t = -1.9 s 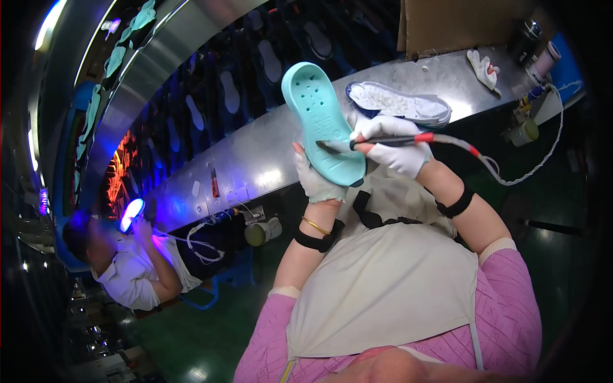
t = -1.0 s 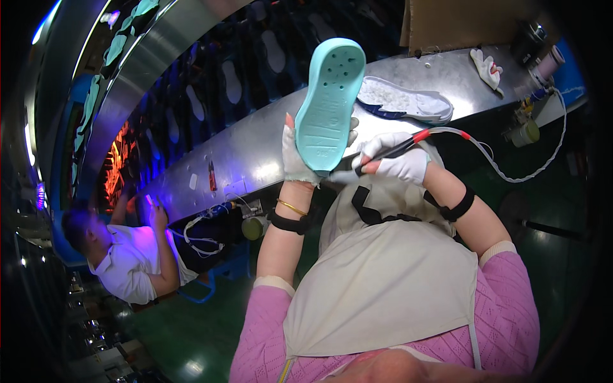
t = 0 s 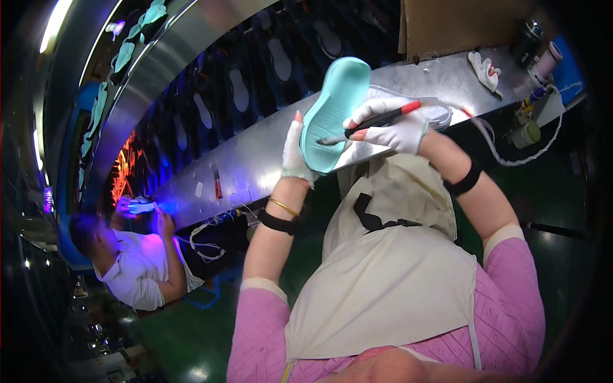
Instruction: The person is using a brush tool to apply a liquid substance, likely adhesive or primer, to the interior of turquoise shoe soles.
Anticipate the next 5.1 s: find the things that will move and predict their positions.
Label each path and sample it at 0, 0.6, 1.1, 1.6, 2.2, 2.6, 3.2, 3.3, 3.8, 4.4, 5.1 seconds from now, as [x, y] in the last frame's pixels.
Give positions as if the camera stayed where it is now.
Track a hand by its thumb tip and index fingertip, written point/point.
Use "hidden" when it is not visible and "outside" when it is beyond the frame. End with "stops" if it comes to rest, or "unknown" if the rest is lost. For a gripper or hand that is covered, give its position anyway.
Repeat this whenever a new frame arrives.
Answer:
black and red brush with hose: [374, 122] [367, 145] [375, 102] [385, 124] [409, 120] [423, 120] [413, 113] [414, 117] [378, 136] [356, 153] [380, 181]
turquoise shoe sole: [335, 113] [322, 115] [331, 128] [323, 127] [281, 75] outside hidden hidden hidden hidden hidden
turquoise shoe sole: hidden hidden hidden hidden hidden outside [113, 45] [195, 87] [335, 194] [344, 178] [339, 192]
left hand: [301, 113]/[337, 111] [290, 133]/[322, 117] [295, 138]/[335, 121] [290, 138]/[329, 126] [240, 91]/[291, 70] outside [75, 78]/[74, 67] [104, 100]/[113, 81] [279, 157]/[331, 140] [290, 160]/[325, 140] [289, 175]/[338, 159]
right hand: [359, 139]/[355, 130] [343, 152]/[343, 145] [355, 104]/[357, 96] [373, 126]/[370, 116] [393, 130]/[393, 121] [405, 128]/[411, 119] [396, 118]/[398, 108] [395, 120]/[395, 111] [362, 143]/[364, 131] [334, 160]/[333, 146] [364, 188]/[364, 184]

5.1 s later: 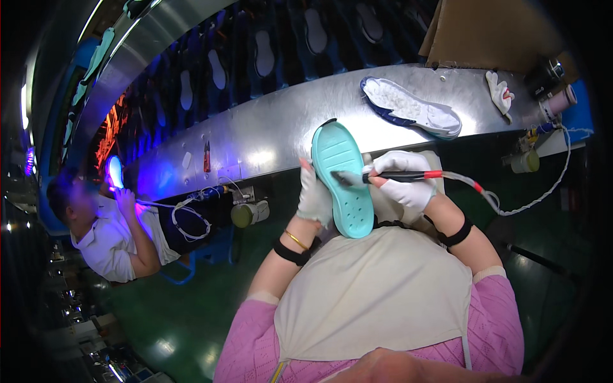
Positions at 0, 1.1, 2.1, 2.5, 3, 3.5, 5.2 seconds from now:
black and red brush with hose: [391, 176] [383, 161] [393, 149] [400, 122] [390, 124] [381, 170] [381, 169]
turquoise shoe sole: [343, 179] [329, 133] [311, 114] [324, 144] [352, 149] [328, 134] [342, 105]
left hand: [296, 154]/[348, 145] [288, 135]/[351, 118] [294, 107]/[318, 104] [299, 130]/[335, 122] [320, 132]/[352, 124] [300, 125]/[335, 110] [299, 103]/[348, 100]
right hand: [374, 180]/[375, 176] [366, 172]/[367, 163] [376, 166]/[380, 160] [383, 125]/[384, 118] [369, 126]/[370, 117] [365, 175]/[368, 171] [362, 174]/[362, 170]

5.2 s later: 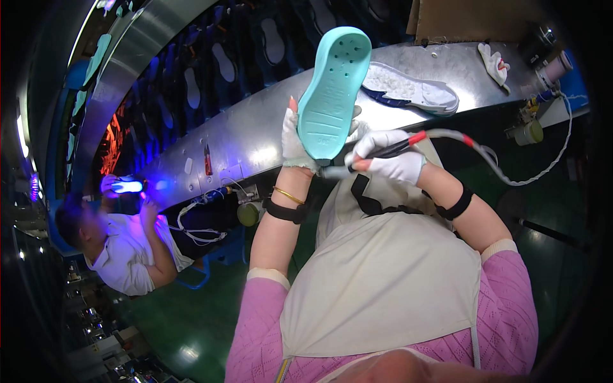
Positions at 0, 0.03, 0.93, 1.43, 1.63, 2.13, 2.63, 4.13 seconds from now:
black and red brush with hose: [377, 155] [379, 158] [388, 113] [377, 106] [366, 130] [376, 94] [387, 113] [427, 79]
turquoise shoe sole: [332, 94] [330, 93] [341, 106] [327, 98] [321, 97] [328, 109] [317, 103] hidden
left hand: [287, 97]/[337, 88] [286, 96]/[336, 88] [307, 93]/[331, 95] [291, 110]/[324, 94] [287, 114]/[322, 98] [292, 118]/[336, 100] [286, 114]/[321, 101] outside
right hand: [358, 163]/[358, 158] [358, 166]/[358, 162] [377, 134]/[370, 124] [353, 112]/[354, 111] [343, 136]/[344, 129] [361, 101]/[362, 92] [375, 113]/[373, 110] [411, 89]/[413, 77]

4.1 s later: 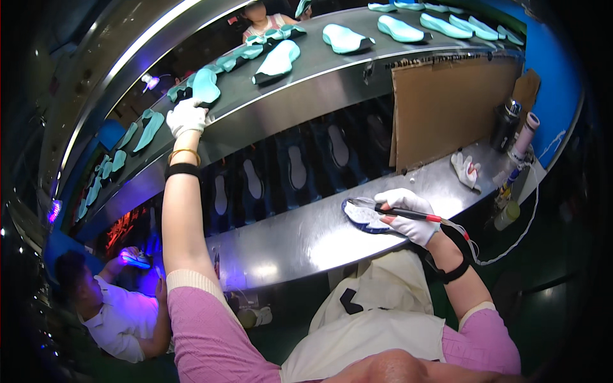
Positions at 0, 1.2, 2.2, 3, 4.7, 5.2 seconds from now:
black and red brush with hose: [395, 211] [356, 236] [372, 271] [353, 264] [361, 238] [352, 244]
turquoise shoe sole: [204, 87] [336, 274] [341, 269] [294, 252] [273, 237] [333, 263]
left hand: [208, 111]/[205, 103] [293, 252]/[326, 237] [333, 276]/[336, 268] [265, 263]/[314, 235] [236, 228]/[273, 210] [308, 252]/[336, 242]
right hand: [383, 220]/[384, 211] [338, 244]/[339, 234] [364, 275]/[364, 274] [340, 270]/[341, 266] [349, 247]/[349, 241] [338, 245]/[337, 236]

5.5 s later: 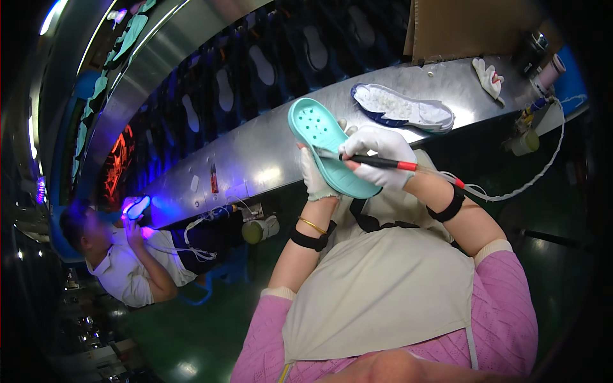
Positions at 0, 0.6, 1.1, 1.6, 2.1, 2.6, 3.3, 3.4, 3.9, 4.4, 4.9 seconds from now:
black and red brush with hose: [369, 160] [375, 145] [373, 169] [378, 161] [377, 149] [374, 142] [376, 136] [377, 125] [386, 84] [390, 112] [381, 133]
turquoise shoe sole: [332, 149] [318, 137] [319, 119] [342, 119] [343, 115] [352, 131] [330, 120] [333, 120] [340, 132] [332, 131] [324, 120]
left hand: [295, 140]/[328, 121] [277, 147]/[311, 121] [284, 140]/[325, 115] [296, 122]/[343, 113] [295, 114]/[336, 109] [323, 112]/[348, 122] [297, 128]/[331, 116] [297, 130]/[328, 116] [301, 139]/[347, 125] [296, 138]/[334, 126] [289, 132]/[331, 120]
right hand: [354, 163]/[349, 156] [358, 155]/[357, 149] [355, 176]/[356, 171] [358, 169]/[362, 168] [360, 160]/[359, 148] [365, 163]/[358, 155] [352, 143]/[353, 143] [352, 132]/[353, 132] [362, 87]/[366, 86] [374, 122]/[374, 114] [362, 136]/[368, 140]

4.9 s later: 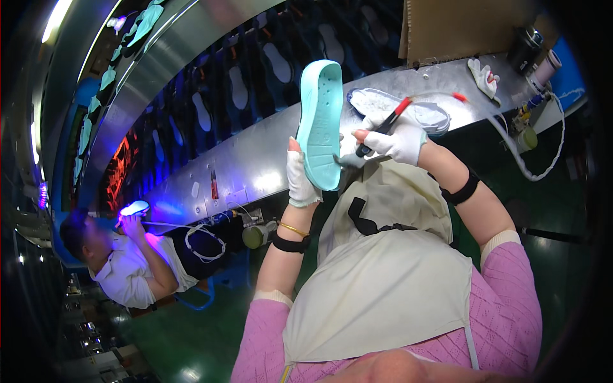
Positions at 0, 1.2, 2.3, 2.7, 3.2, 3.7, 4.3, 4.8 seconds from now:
black and red brush with hose: [375, 137] [364, 172] [390, 124] [392, 131] [403, 127] [408, 135] [358, 154] [364, 172]
turquoise shoe sole: [320, 125] [318, 155] [272, 155] stops
turquoise shoe sole: hidden [143, 22] [143, 22] [143, 22] [121, 51] [327, 193] [350, 176] [331, 187]
left hand: [286, 137]/[327, 125] [283, 163]/[323, 144] [247, 148]/[237, 139] [128, 49]/[121, 34] [69, 102]/[76, 85] [275, 150]/[331, 132] [294, 158]/[327, 138] [284, 154]/[330, 140]
right hand: [356, 140]/[363, 144] [357, 175]/[352, 171] [382, 117]/[378, 118] [385, 123]/[381, 124] [398, 119]/[395, 121] [397, 138]/[397, 128] [340, 157]/[339, 145] [350, 178]/[349, 170]

